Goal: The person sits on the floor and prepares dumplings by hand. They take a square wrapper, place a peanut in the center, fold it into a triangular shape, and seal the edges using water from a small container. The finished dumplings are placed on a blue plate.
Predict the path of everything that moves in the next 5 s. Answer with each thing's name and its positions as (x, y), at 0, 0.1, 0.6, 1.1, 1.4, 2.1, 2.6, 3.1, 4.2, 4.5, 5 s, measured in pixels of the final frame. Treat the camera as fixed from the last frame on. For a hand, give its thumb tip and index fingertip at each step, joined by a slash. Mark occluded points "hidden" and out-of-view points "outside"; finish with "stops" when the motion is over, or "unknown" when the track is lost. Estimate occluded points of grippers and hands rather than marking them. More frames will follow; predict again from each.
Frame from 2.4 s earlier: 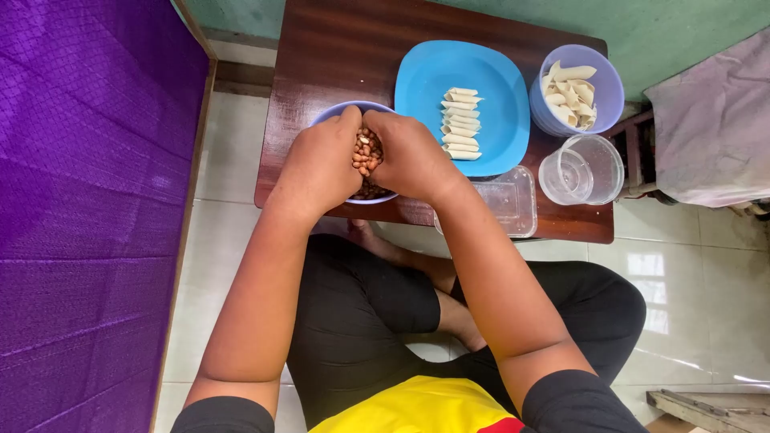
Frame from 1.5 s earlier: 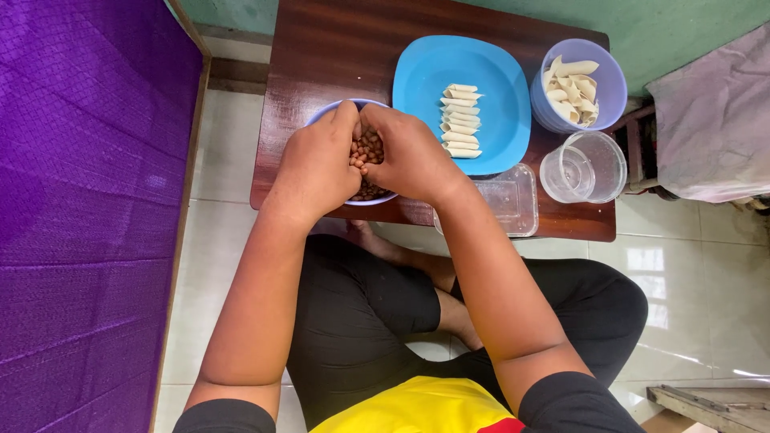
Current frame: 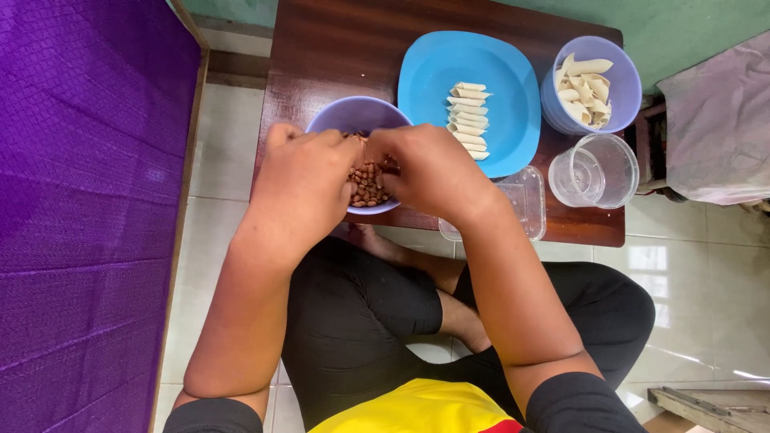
curled pale dough wrapper: hidden hidden hidden hidden hidden hidden hidden hidden (692, 124) (690, 166) (647, 185)
left hand: (345, 184)/(355, 165) (334, 187)/(345, 172) (332, 168)/(342, 167) (363, 178)/(364, 162) (408, 186)/(411, 168) (609, 177)/(629, 162) (625, 145)/(627, 126) (636, 128)/(611, 109) (685, 133)/(692, 130) (676, 174)/(672, 151) (635, 187)/(619, 166)
right hand: (387, 180)/(381, 165) (388, 178)/(377, 170) (380, 157)/(371, 153) (388, 171)/(389, 165) (438, 180)/(442, 185) (672, 158)/(678, 150) (676, 136)/(686, 118) (672, 134)/(654, 118) (689, 143)/(692, 118) (701, 181)/(718, 136) (654, 202)/(675, 159)

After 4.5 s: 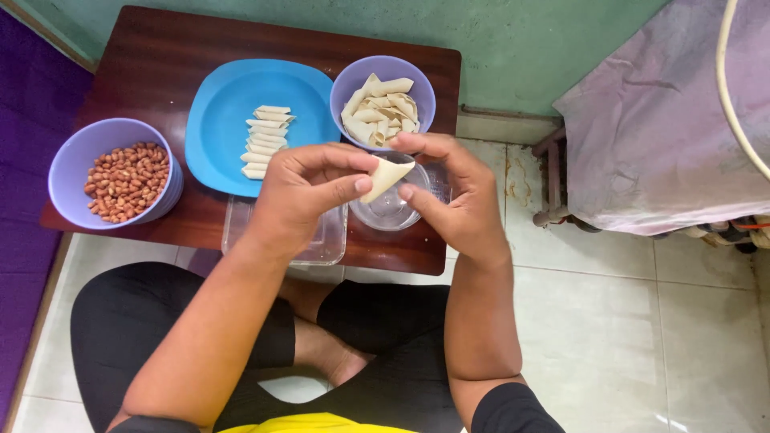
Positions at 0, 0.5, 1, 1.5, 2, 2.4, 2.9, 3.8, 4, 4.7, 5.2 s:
curled pale dough wrapper: (384, 176) (367, 199) (361, 199) (355, 201) (351, 199) (350, 205) (351, 205) (352, 184) (354, 161) (384, 133) hidden
left hand: (372, 185)/(371, 160) (353, 202)/(346, 180) (347, 200)/(333, 182) (339, 195)/(319, 182) (336, 195)/(315, 179) (362, 219)/(334, 176) (364, 217)/(340, 175) (356, 195)/(353, 187) (347, 165)/(355, 164) (366, 147)/(373, 151) (379, 110)/(381, 106)
right hand: (391, 190)/(398, 141) (370, 217)/(380, 169) (372, 216)/(379, 166) (365, 217)/(377, 166) (364, 216)/(376, 169) (366, 219)/(376, 168) (369, 222)/(377, 174) (405, 191)/(415, 153) (423, 175)/(429, 143) (404, 120)/(396, 109) (418, 107)/(401, 79)

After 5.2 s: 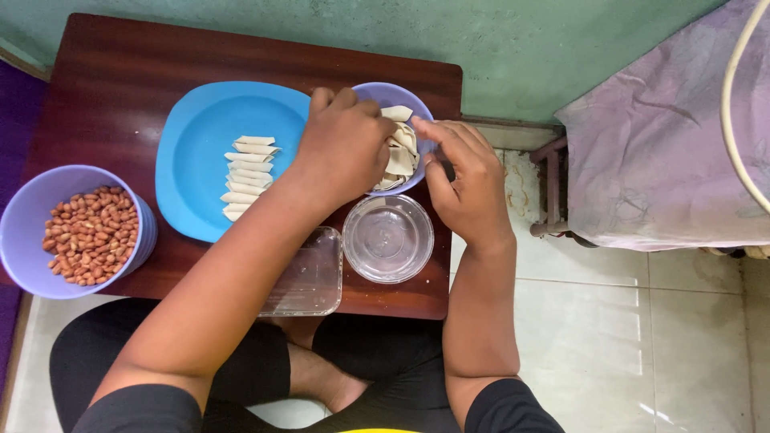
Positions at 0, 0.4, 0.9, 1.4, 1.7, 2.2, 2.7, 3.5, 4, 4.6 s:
square pale dough wrapper: hidden hidden (378, 194) (370, 265) (365, 258) (351, 269) (349, 280) (344, 285) (346, 276) (347, 271)
left hand: (381, 142)/(383, 137) (387, 139)/(391, 129) (364, 199)/(362, 204) (357, 288)/(358, 284) (335, 298)/(337, 287) (350, 296)/(343, 256) (337, 307)/(339, 274) (341, 308)/(331, 262) (331, 297)/(309, 243) (331, 296)/(324, 251)
right hand: (429, 152)/(412, 125) (433, 160)/(420, 118) (400, 199)/(391, 196) (377, 262)/(369, 243) (370, 280)/(371, 236) (347, 293)/(351, 249) (367, 272)/(363, 251) (370, 267)/(366, 253) (376, 264)/(370, 249) (378, 260)/(375, 241)

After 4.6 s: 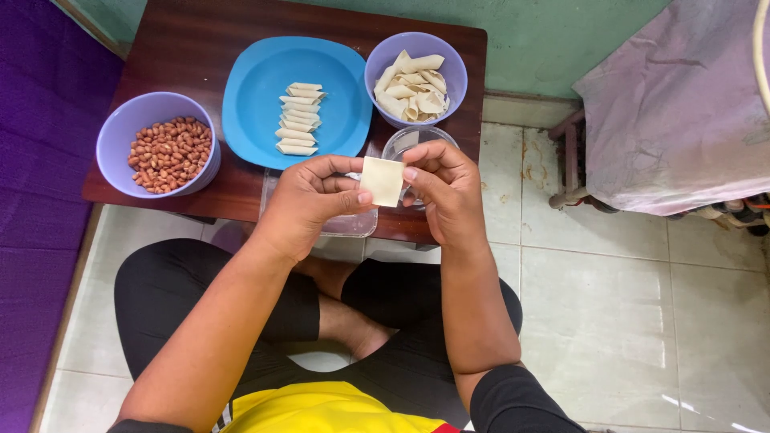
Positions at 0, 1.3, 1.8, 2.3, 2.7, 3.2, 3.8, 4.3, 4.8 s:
left hand: (367, 199)/(362, 167) (371, 196)/(365, 157) (364, 188)/(361, 157) (364, 183)/(361, 155) (370, 190)/(370, 160) (369, 186)/(370, 155) (363, 169)/(366, 179) (371, 182)/(362, 172) (381, 197)/(380, 165)
right hand: (410, 169)/(407, 156) (403, 174)/(403, 154) (408, 172)/(409, 153) (405, 183)/(405, 155) (404, 189)/(407, 151) (399, 192)/(397, 185) (385, 208)/(387, 207) (400, 188)/(398, 179) (391, 196)/(396, 162)

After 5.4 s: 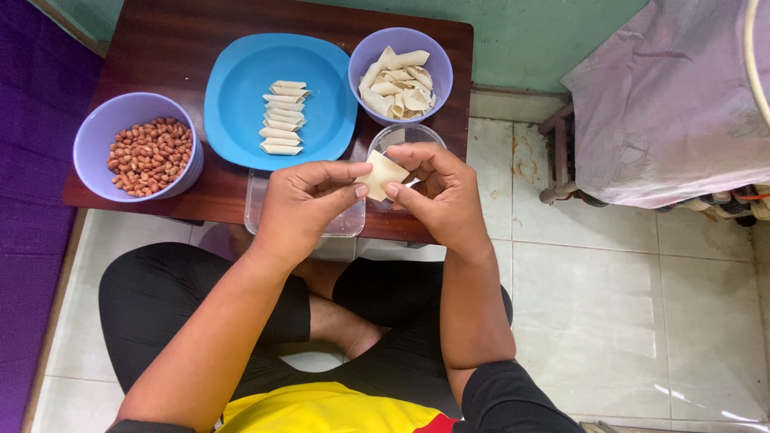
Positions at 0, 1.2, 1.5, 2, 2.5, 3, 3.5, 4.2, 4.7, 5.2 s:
square pale dough wrapper: (381, 176) (378, 186) (374, 178) (377, 187) (370, 183) (370, 182) (375, 189) (360, 191) (324, 222) (333, 230)
left hand: (366, 192)/(363, 165) (362, 188)/(349, 152) (361, 185)/(343, 136) (367, 189)/(361, 162) (365, 188)/(357, 158) (366, 187)/(354, 156) (372, 196)/(366, 166) (355, 200)/(349, 185) (312, 227)/(316, 208) (327, 241)/(327, 232)
right hand: (386, 189)/(391, 150) (387, 196)/(389, 166) (385, 196)/(402, 127) (382, 187)/(398, 135) (381, 192)/(397, 134) (376, 194)/(390, 134) (387, 183)/(387, 165) (379, 198)/(382, 183) (346, 236)/(349, 219) (349, 232)/(350, 221)

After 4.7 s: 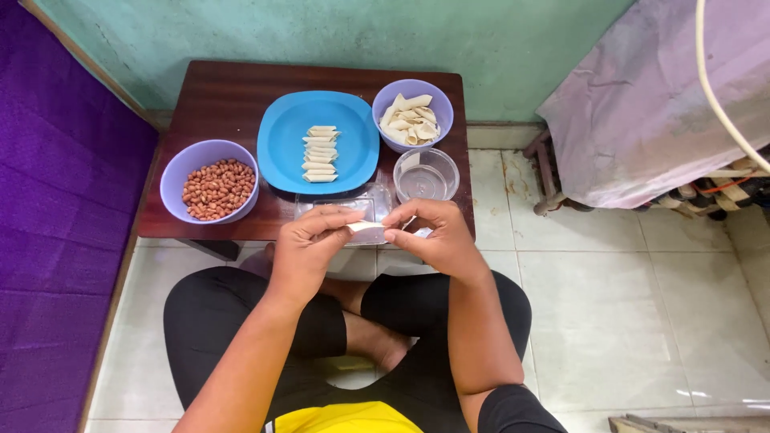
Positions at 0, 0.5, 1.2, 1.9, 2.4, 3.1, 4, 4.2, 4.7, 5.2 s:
square pale dough wrapper: (366, 226) (378, 227) (374, 197) (357, 192) (352, 197) (355, 201) (356, 212) stops
left hand: (355, 232)/(359, 216) (372, 239)/(374, 229) (356, 209)/(362, 193) (339, 197)/(337, 183) (337, 199)/(336, 186) (340, 203)/(346, 202) (346, 217)/(348, 224) (344, 214)/(347, 219) stops
right hand: (384, 236)/(387, 222) (391, 228)/(391, 219) (382, 205)/(388, 191) (372, 202)/(379, 184) (369, 200)/(368, 202) (373, 200)/(369, 211) (365, 204)/(364, 220) (363, 206)/(366, 223) stops

